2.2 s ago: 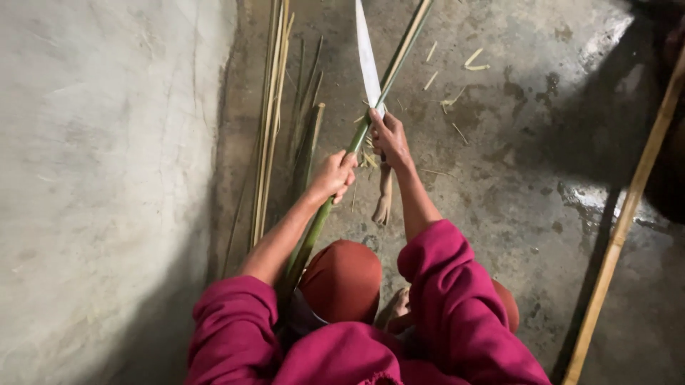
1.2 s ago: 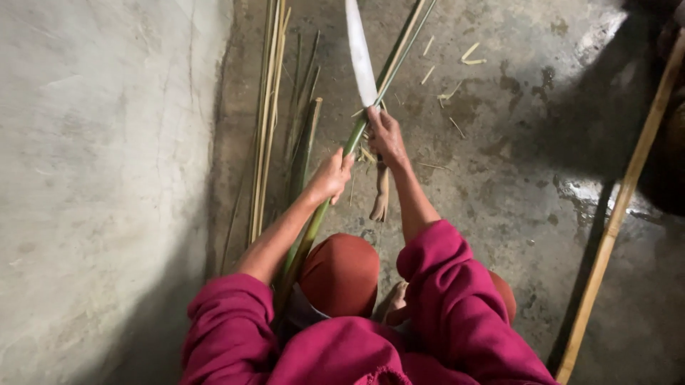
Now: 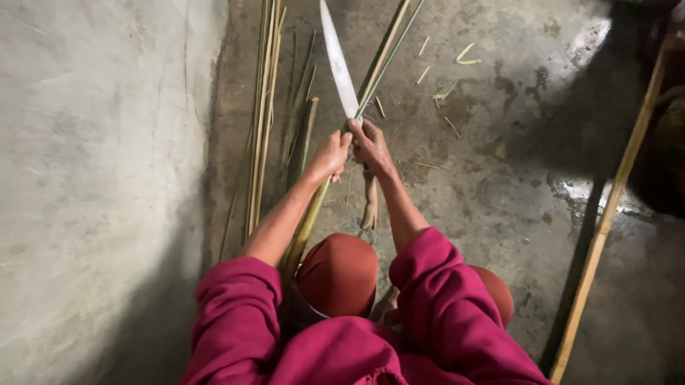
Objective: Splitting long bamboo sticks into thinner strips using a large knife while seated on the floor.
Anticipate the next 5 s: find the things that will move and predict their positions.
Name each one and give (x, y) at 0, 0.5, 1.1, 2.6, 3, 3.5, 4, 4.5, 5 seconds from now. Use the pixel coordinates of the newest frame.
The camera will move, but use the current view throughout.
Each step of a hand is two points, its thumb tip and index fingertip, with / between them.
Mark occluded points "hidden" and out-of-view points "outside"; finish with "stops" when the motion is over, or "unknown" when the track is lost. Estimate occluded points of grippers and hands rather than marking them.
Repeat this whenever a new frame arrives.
large knife with wooden handle: (354, 114) (359, 115) (351, 117) (362, 115) (358, 121) (366, 121) (377, 119) (354, 139) (364, 169)
long bamboo stick: (347, 130) (348, 134) (355, 112) (381, 77) (381, 73) (394, 68) (398, 67) (386, 61) (339, 54)
left hand: (345, 136)/(345, 144) (337, 161)/(339, 173) (344, 136)/(346, 147) (349, 154)/(351, 165) (352, 143)/(353, 154) (376, 92)/(381, 107) (393, 91)/(392, 99) (387, 74)/(387, 79) (335, 79)/(332, 90)
right hand: (352, 121)/(350, 132) (354, 118)/(355, 128) (346, 122)/(348, 134) (361, 119)/(360, 133) (358, 128)/(355, 140) (370, 128)/(367, 140) (380, 125)/(374, 138) (363, 152)/(354, 165) (382, 173)/(384, 185)

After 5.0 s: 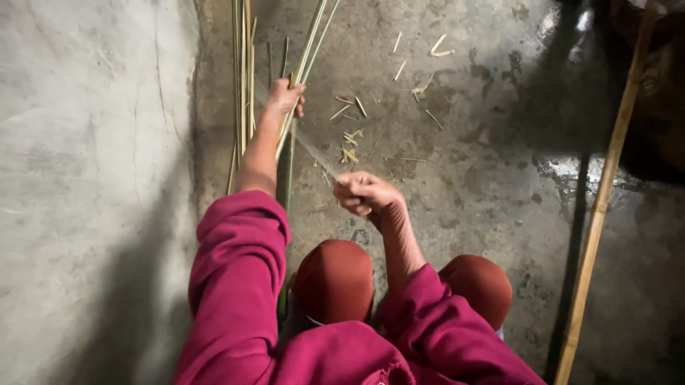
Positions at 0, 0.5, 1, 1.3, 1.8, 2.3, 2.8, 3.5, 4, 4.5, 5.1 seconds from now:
large knife with wooden handle: (334, 176) (362, 143) (364, 154) (364, 156) (369, 157) (367, 156) (361, 159) (361, 161) (362, 159) (356, 157) (370, 134)
long bamboo stick: (304, 59) (292, 129) (294, 168) (297, 159) (298, 133) (295, 125) (290, 147) (288, 163) stops
thin green bamboo strip: (317, 48) (304, 118) (321, 142) (342, 127) (343, 113) (311, 110) (280, 136) (257, 144) (259, 147) (263, 132) (295, 136)
left hand: (302, 84)/(301, 96) (280, 201)/(276, 205) (220, 359)/(215, 355) (222, 343)/(212, 336) (331, 179)/(306, 159) (295, 163)/(293, 159) (273, 276)/(265, 276) (269, 166)/(254, 162) (261, 169)/(253, 171) (268, 142)/(261, 146) (302, 88)/(306, 89)
right hand: (351, 179)/(356, 190) (360, 136)/(358, 147) (361, 150)/(363, 155) (363, 154)/(365, 160) (367, 157)/(370, 161) (365, 156)/(367, 161) (361, 158)/(365, 161) (359, 160)/(363, 164) (360, 158)/(362, 162) (355, 155)/(353, 157) (367, 127)/(363, 133)

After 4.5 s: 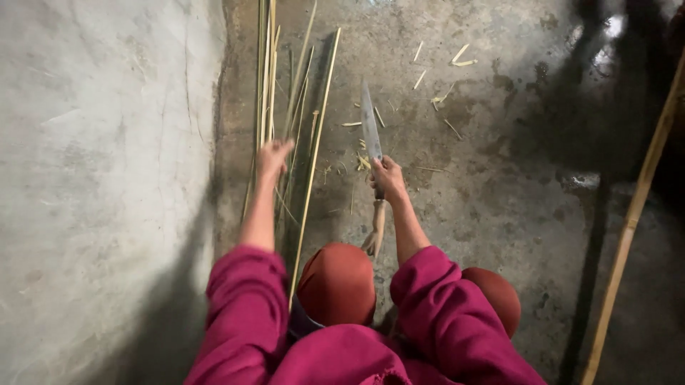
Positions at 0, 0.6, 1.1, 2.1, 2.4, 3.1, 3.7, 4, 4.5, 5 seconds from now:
large knife with wooden handle: (376, 161) (391, 139) (363, 132) (364, 129) (362, 127) (362, 129) (361, 130) stops
thin green bamboo strip: (287, 134) (318, 138) (337, 169) (336, 169) (335, 170) (334, 174) (335, 176) (336, 175) (338, 180) (331, 179)
left hand: (292, 143)/(284, 147) (327, 92)/(330, 93) (350, 132)/(355, 140) (359, 130)/(358, 148) (358, 129)/(354, 151) (357, 133)/(353, 152) (355, 137)/(348, 157) (353, 140)/(352, 164) (354, 142)/(353, 166) (349, 132)/(352, 138)
right hand: (375, 160)/(373, 161) (388, 132)/(384, 137) (365, 138)/(365, 110) (369, 134)/(367, 115) (366, 133)/(366, 111) (367, 134)/(370, 105) (366, 134)/(366, 111) (363, 137)/(362, 115) (365, 136)/(367, 124) (360, 134)/(361, 110)

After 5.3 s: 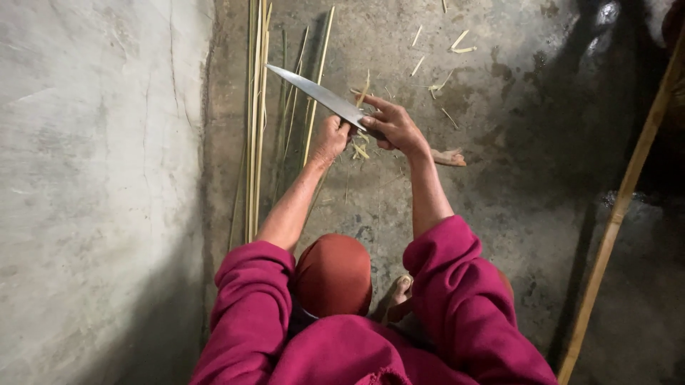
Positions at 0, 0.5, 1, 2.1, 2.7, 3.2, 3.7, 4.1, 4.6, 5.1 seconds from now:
large knife with wooden handle: (362, 120) (363, 119) (362, 116) (363, 117) (361, 118) (358, 118) (357, 118) (357, 118) (358, 118) (365, 106)
left hand: (352, 122)/(355, 134) (361, 121)/(356, 137) (361, 118)/(355, 137) (351, 124)/(349, 143) (351, 126)/(355, 130) (357, 121)/(358, 127) (351, 122)/(355, 134) (353, 125)/(356, 132) (351, 125)/(355, 134) (335, 114)/(342, 126)

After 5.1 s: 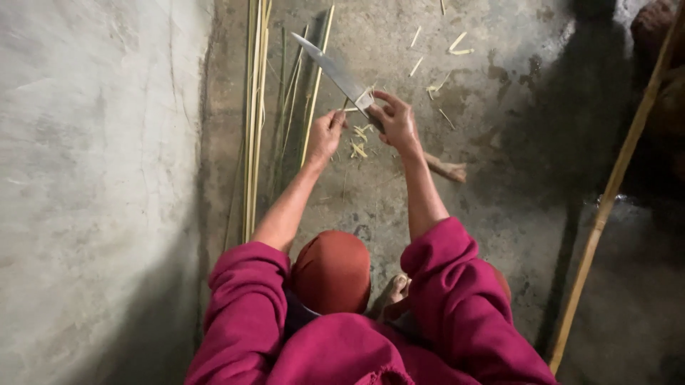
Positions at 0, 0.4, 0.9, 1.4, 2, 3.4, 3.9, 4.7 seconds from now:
large knife with wooden handle: (368, 107) (374, 109) (356, 123) (357, 125) (361, 117) (366, 117) (362, 124) (366, 118)
thin green bamboo strip: (320, 164) (322, 169) (326, 174) (329, 175) (330, 176) (327, 179) (323, 176) (321, 181)
left hand: (338, 114)/(345, 127) (343, 117)/(347, 112) (338, 121)/(347, 118) (346, 121)/(354, 116) (352, 121)/(355, 116) (352, 123)/(354, 124) (343, 121)/(348, 119) (351, 132)/(353, 135)
right hand: (372, 109)/(374, 94) (377, 107)/(389, 92) (358, 121)/(359, 99) (358, 121)/(357, 100) (367, 115)/(366, 105) (369, 113)/(365, 103) (361, 121)/(360, 100) (370, 114)/(367, 107)

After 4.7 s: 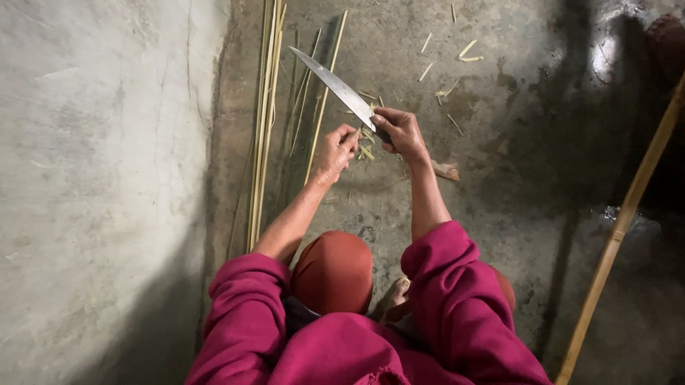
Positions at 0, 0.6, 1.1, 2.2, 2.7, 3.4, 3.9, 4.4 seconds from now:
large knife with wooden handle: (372, 121) (379, 105) (363, 121) (374, 113) (400, 103) (367, 117) stops
left hand: (357, 134)/(360, 138) (346, 126)/(350, 130) (348, 123)/(350, 114) (356, 125)/(354, 123) (352, 139)/(352, 138) (350, 112)/(354, 106) (353, 119)/(353, 109) (354, 117)/(356, 108)
right hand: (376, 117)/(374, 110) (384, 103)/(383, 96) (365, 118)/(362, 98) (379, 109)/(377, 100) (406, 96)/(404, 87) (370, 115)/(371, 88) (367, 114)/(365, 92) (368, 113)/(365, 96)

